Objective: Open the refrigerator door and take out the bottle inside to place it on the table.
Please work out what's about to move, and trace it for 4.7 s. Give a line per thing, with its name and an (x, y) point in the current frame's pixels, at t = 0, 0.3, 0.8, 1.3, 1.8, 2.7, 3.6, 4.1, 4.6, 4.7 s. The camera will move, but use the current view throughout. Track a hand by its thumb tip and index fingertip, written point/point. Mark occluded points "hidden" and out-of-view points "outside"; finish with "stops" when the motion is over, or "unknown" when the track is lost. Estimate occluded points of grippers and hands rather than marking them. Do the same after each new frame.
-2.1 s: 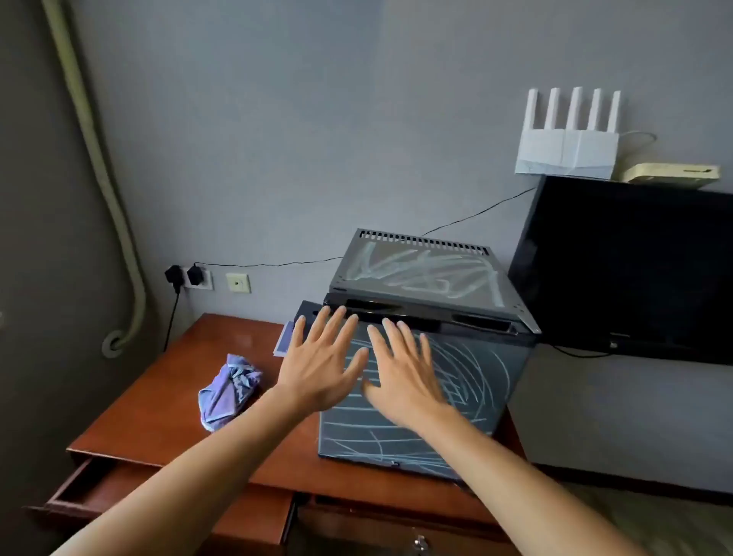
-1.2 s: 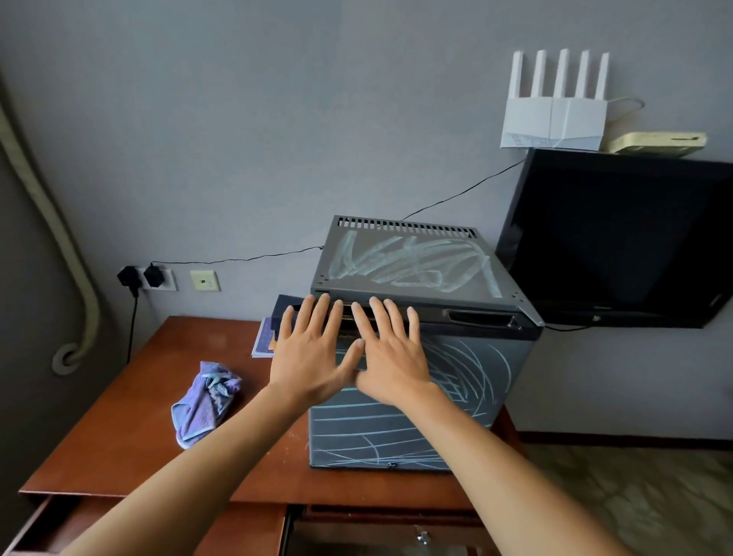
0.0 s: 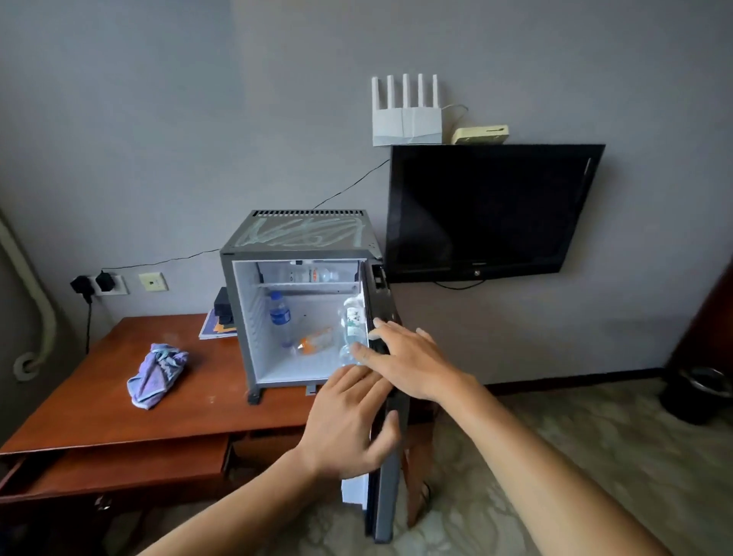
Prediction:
mini fridge door: (385, 413) (411, 397) (422, 386) (425, 377) (431, 374) (426, 354) stops
clear bottle with white cap and pale label: (354, 324) (354, 324) (354, 324) (405, 320) (397, 331) (212, 395) (139, 385) (93, 383) (94, 393) (96, 392)
left hand: (392, 410)/(399, 381) (417, 408)/(434, 384) (425, 370)/(423, 330) (407, 353)/(443, 324) (387, 371)/(407, 329) (226, 437)/(193, 403) (98, 376)/(102, 374) (36, 394)/(43, 389) (44, 364)/(42, 374) (52, 359)/(48, 368)
right hand: (352, 344)/(365, 333) (401, 349)/(426, 323) (435, 361)/(446, 312) (457, 357)/(458, 309) (462, 347)/(461, 307) (209, 345)/(206, 362) (128, 367)/(133, 360) (86, 369)/(84, 366) (78, 378)/(78, 363) (81, 372)/(81, 355)

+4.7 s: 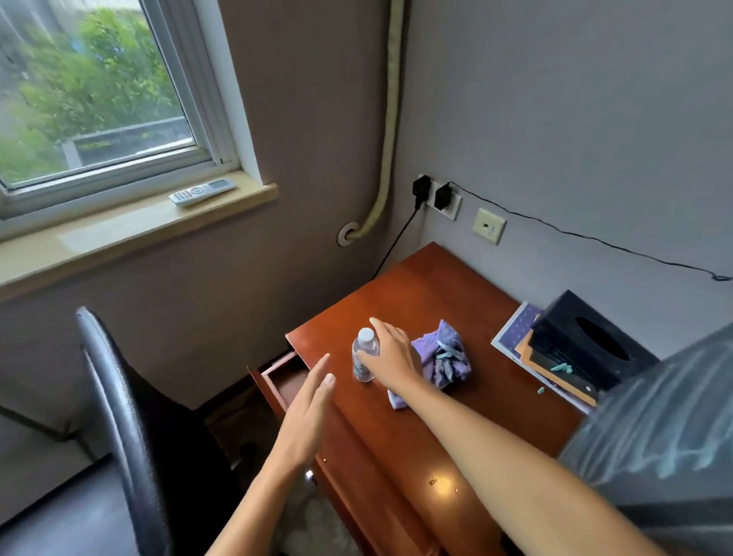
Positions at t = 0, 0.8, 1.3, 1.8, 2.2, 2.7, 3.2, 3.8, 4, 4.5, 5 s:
blue-capped bottle with blue label: outside outside outside outside outside outside outside (417, 437) (413, 351) (378, 314) (383, 310)
left hand: (334, 377)/(332, 352) outside outside outside outside outside outside (417, 477)/(385, 410) (392, 426)/(357, 364) (354, 374)/(326, 331) (382, 392)/(360, 345)
right hand: (362, 350)/(374, 319) outside outside outside outside outside outside (427, 426)/(439, 404) (421, 336)/(430, 317) (381, 290)/(385, 278) (394, 316)/(404, 285)

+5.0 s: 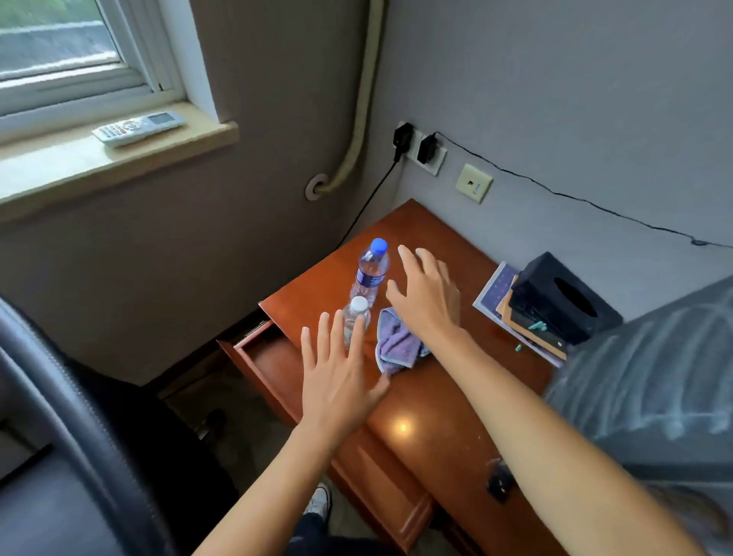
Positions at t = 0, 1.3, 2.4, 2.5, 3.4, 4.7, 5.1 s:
uncapped bottle with orange label: (673, 516) (673, 516) outside outside (432, 350) (381, 304) (381, 304)
left hand: (389, 368)/(359, 317) outside/(610, 520) outside/(603, 524) outside/(596, 534) (427, 420)/(403, 359) (381, 365)/(362, 318) (407, 363)/(387, 314)
right hand: (395, 285)/(405, 250) outside/(619, 528) outside/(637, 546) outside (453, 381)/(446, 325) (402, 323)/(387, 274) (423, 353)/(431, 305)

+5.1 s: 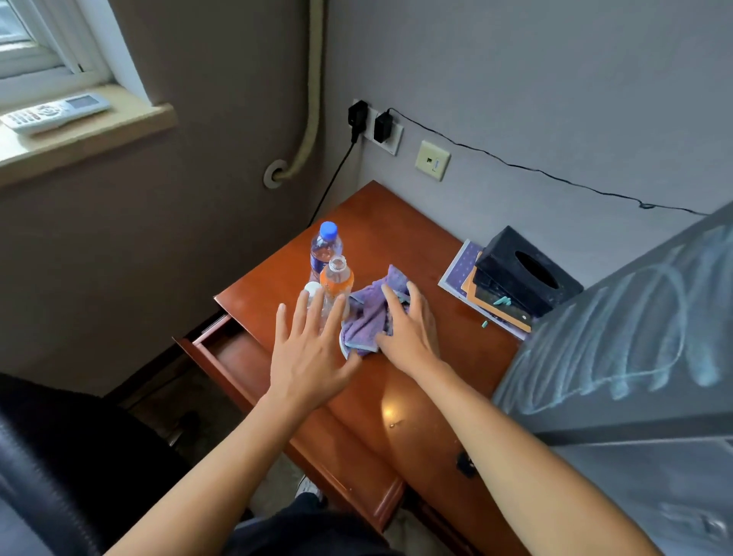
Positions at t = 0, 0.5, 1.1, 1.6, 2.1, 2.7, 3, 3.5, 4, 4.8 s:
small clear bottle with white cap: (715, 529) (715, 529) (715, 529) (715, 529) (715, 529) (715, 529) (715, 529) (715, 529) outside (464, 448)
purple cloth: (376, 312) (380, 311) (437, 306) (457, 308) (456, 320) stops
left hand: (360, 346)/(338, 297) (332, 293)/(339, 253) (330, 275)/(339, 259) (327, 276)/(337, 259) (334, 309)/(319, 263) (411, 464)/(408, 397) outside/(465, 476) outside outside/(681, 528) (473, 467)/(446, 392)
right hand: (383, 335)/(388, 286) (357, 324)/(370, 286) (421, 315)/(435, 303) (417, 320)/(425, 297) (362, 322)/(383, 282) (408, 478)/(439, 422) outside/(512, 505) outside outside (483, 460)/(485, 436)

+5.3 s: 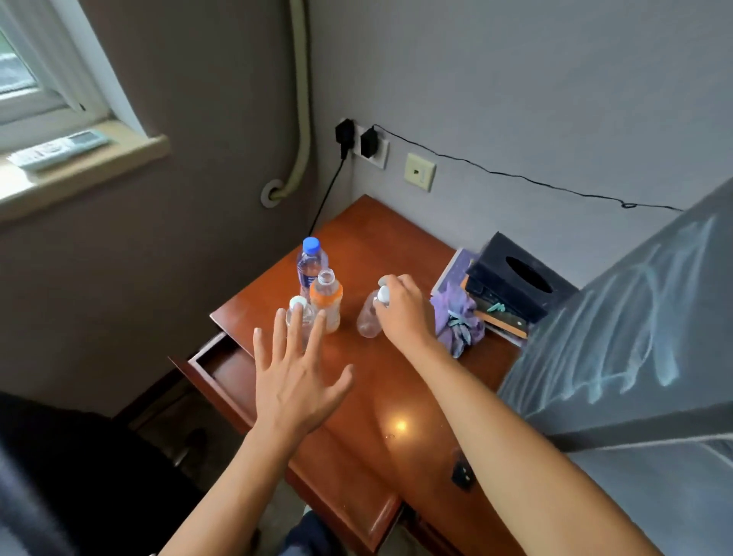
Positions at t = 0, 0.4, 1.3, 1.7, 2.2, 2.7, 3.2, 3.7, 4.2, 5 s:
small clear bottle with white cap: (373, 312) (351, 285) stops
blue-capped bottle with blue label: (593, 407) (593, 407) (593, 407) (593, 407) (593, 407) (593, 407) (593, 424) (578, 536) (464, 475) (381, 314)
left hand: (351, 363)/(321, 311) (326, 322)/(301, 281) (385, 395)/(362, 339) (474, 551)/(463, 469) outside/(615, 547) outside/(599, 493) (583, 554)/(595, 490) outside/(590, 538) (479, 526)/(468, 470) (371, 386)/(341, 326)
right hand: (382, 302)/(381, 286) (355, 269)/(351, 257) (386, 377)/(402, 336) (481, 529)/(507, 481) outside (585, 454)/(614, 440) (568, 418)/(585, 421) (562, 552)/(577, 547) (472, 519)/(477, 464) (389, 289)/(390, 289)

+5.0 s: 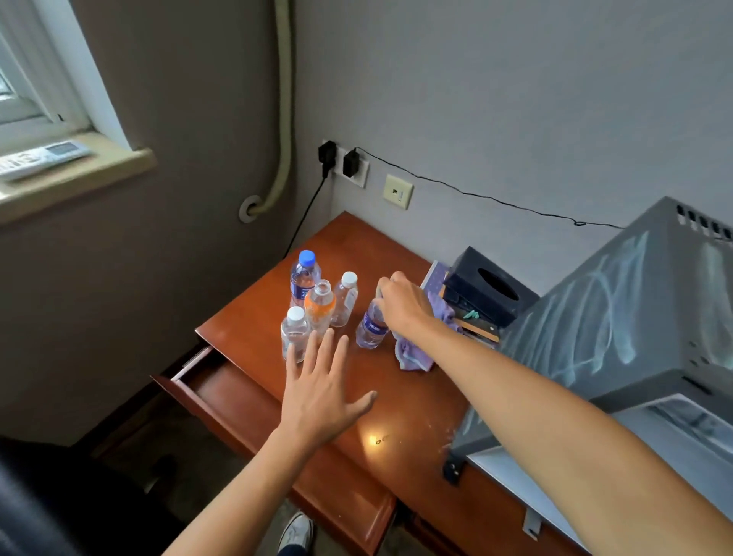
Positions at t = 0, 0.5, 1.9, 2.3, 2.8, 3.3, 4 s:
clear bottle with white cap and printed label: outside outside outside outside outside (698, 451) (606, 536)
white wire shelf: hidden hidden outside (721, 466) (711, 464) stops
left hand: (376, 388)/(343, 333) (373, 370)/(350, 322) (710, 541)/outside (686, 541)/(720, 482) (654, 550)/(687, 489) (619, 541)/(666, 489) (558, 530)/(573, 486)
right hand: (385, 298)/(385, 298) (383, 305)/(376, 274) outside outside (717, 540)/outside (686, 491)/(725, 451) (587, 538)/(599, 500)

